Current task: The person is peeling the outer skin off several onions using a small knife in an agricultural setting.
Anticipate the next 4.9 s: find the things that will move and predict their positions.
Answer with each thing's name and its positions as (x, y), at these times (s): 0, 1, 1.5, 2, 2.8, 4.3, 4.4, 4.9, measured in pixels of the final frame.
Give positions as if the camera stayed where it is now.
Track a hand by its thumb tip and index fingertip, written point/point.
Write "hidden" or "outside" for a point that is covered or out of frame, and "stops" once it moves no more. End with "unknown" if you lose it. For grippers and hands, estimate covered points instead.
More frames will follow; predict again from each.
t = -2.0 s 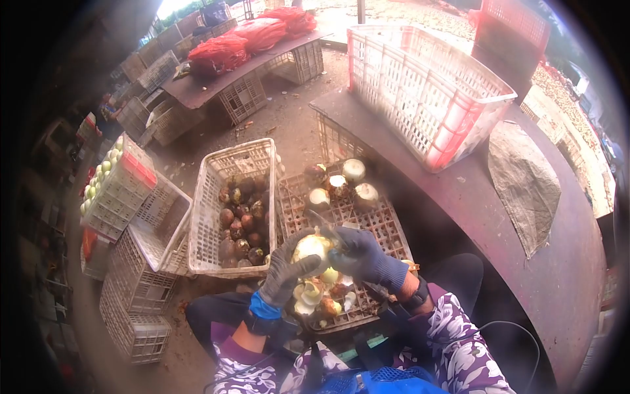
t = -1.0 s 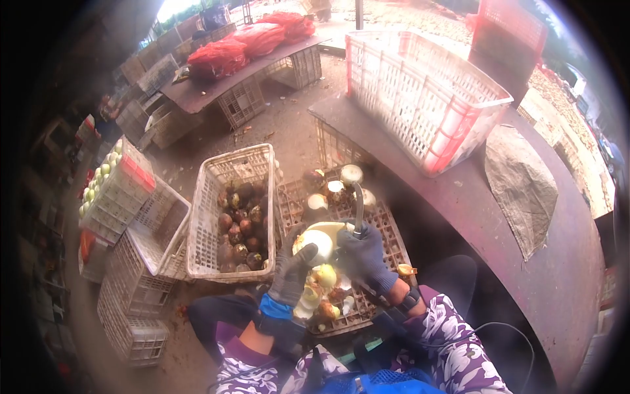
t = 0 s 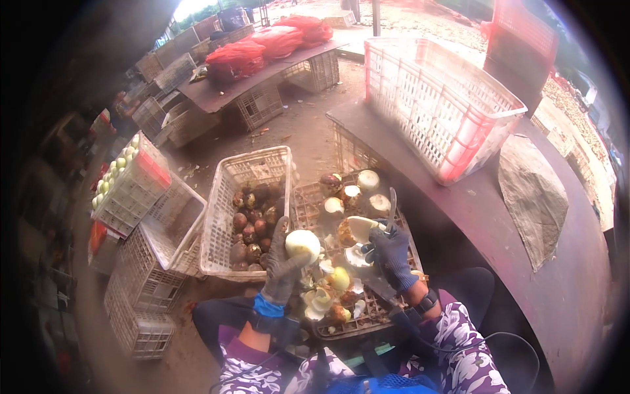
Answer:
small curved knife: (392, 210) (369, 219) (366, 212) (417, 214) (456, 202) (373, 207) (369, 208) (347, 210)
pale white onion: (302, 246) (333, 253) (331, 252) (363, 219) hidden hidden hidden hidden
trimmed yellowish onion: (334, 207) (334, 207) (334, 207) (333, 207) (332, 207) (330, 222) (326, 226) (311, 236)
curled pale onion peel: (362, 229) hidden hidden (362, 245) stops
left hand: (307, 257)/(286, 219) (346, 273)/(306, 217) (347, 270)/(309, 217) (373, 232)/(357, 191) (344, 207)/(332, 180) (323, 236)/(317, 210) (319, 238)/(314, 212) (312, 248)/(311, 219)
right hand: (372, 229)/(371, 223) (350, 240)/(343, 237) (354, 230)/(347, 235) (396, 222)/(390, 226) (441, 207)/(431, 206) (355, 226)/(348, 218) (351, 228)/(346, 219) (339, 239)/(338, 223)

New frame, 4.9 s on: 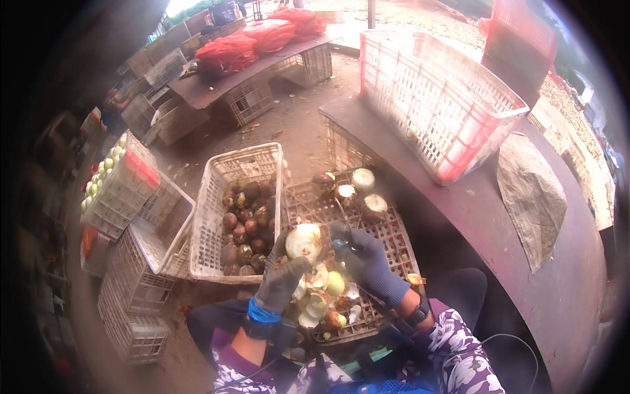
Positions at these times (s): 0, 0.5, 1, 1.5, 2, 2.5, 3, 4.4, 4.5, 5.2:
small curved knife: (343, 216) (316, 259) (318, 257) (322, 254) (326, 250) (327, 237) hidden (337, 224) (336, 225) (347, 231)
trimmed yellowish onion: (304, 243) (290, 237) (293, 237) (294, 240) (295, 242) (308, 246) (317, 247) (313, 252) (312, 252) (305, 247)
left hand: (305, 259)/(304, 227) (277, 246)/(293, 233) (282, 247)/(296, 240) (289, 253)/(300, 241) (284, 254)/(296, 241) (307, 269)/(315, 252) (315, 262)/(318, 246) (303, 259)/(311, 235) (302, 258)/(310, 233) (290, 252)/(293, 228)
right hand: (334, 247)/(332, 229) (335, 272)/(332, 253) (339, 269)/(334, 243) (333, 273)/(334, 267) (331, 280)/(322, 277) (330, 263)/(333, 238) (337, 259)/(341, 252) (327, 267)/(329, 241) (329, 267)/(330, 246) (340, 260)/(334, 246)

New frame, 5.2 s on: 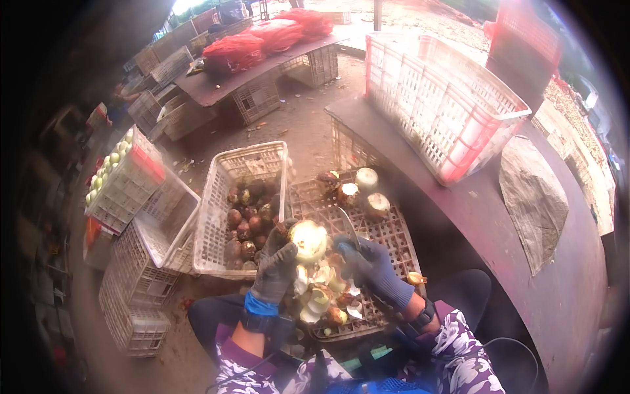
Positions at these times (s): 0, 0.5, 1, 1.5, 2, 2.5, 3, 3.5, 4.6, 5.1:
small curved knife: (349, 227) (336, 247) (326, 253) (326, 259) (340, 253) (328, 254) (327, 227) (349, 211) (402, 206) (346, 235)
trimmed yellowish onion: (308, 241) (312, 242) (301, 240) (305, 243) (306, 251) (294, 249) (320, 267) (325, 241) (294, 240) (292, 249)
curled brownish onion peel: hidden hidden hidden hidden hidden hidden hidden (340, 229) (364, 221) (346, 274)
left hand: (294, 245)/(297, 222) (298, 241)/(313, 227) (278, 237)/(303, 228) (303, 250)/(303, 230) (308, 256)/(310, 233) (291, 252)/(299, 231) (318, 280)/(327, 244) (331, 247)/(322, 228) (278, 245)/(294, 230) (306, 267)/(273, 216)
right hand: (342, 255)/(337, 241) (334, 257)/(334, 242) (340, 268)/(340, 251) (337, 275)/(339, 280) (347, 283)/(337, 281) (331, 270)/(331, 243) (338, 267)/(334, 241) (340, 250)/(349, 218) (374, 230)/(372, 213) (337, 262)/(335, 252)

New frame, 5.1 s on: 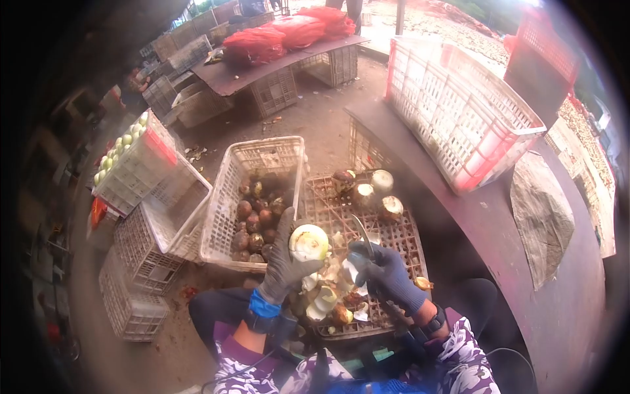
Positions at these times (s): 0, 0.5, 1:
small curved knife: (363, 234) (422, 219) (483, 216)
trimmed yellowish onion: (309, 244) (358, 226) (494, 94)
left hand: (322, 263)/(291, 210) (359, 237)/(354, 203) (435, 84)/(425, 70)
right hand: (353, 260)/(350, 250) (405, 230)/(393, 228) (468, 219)/(455, 212)

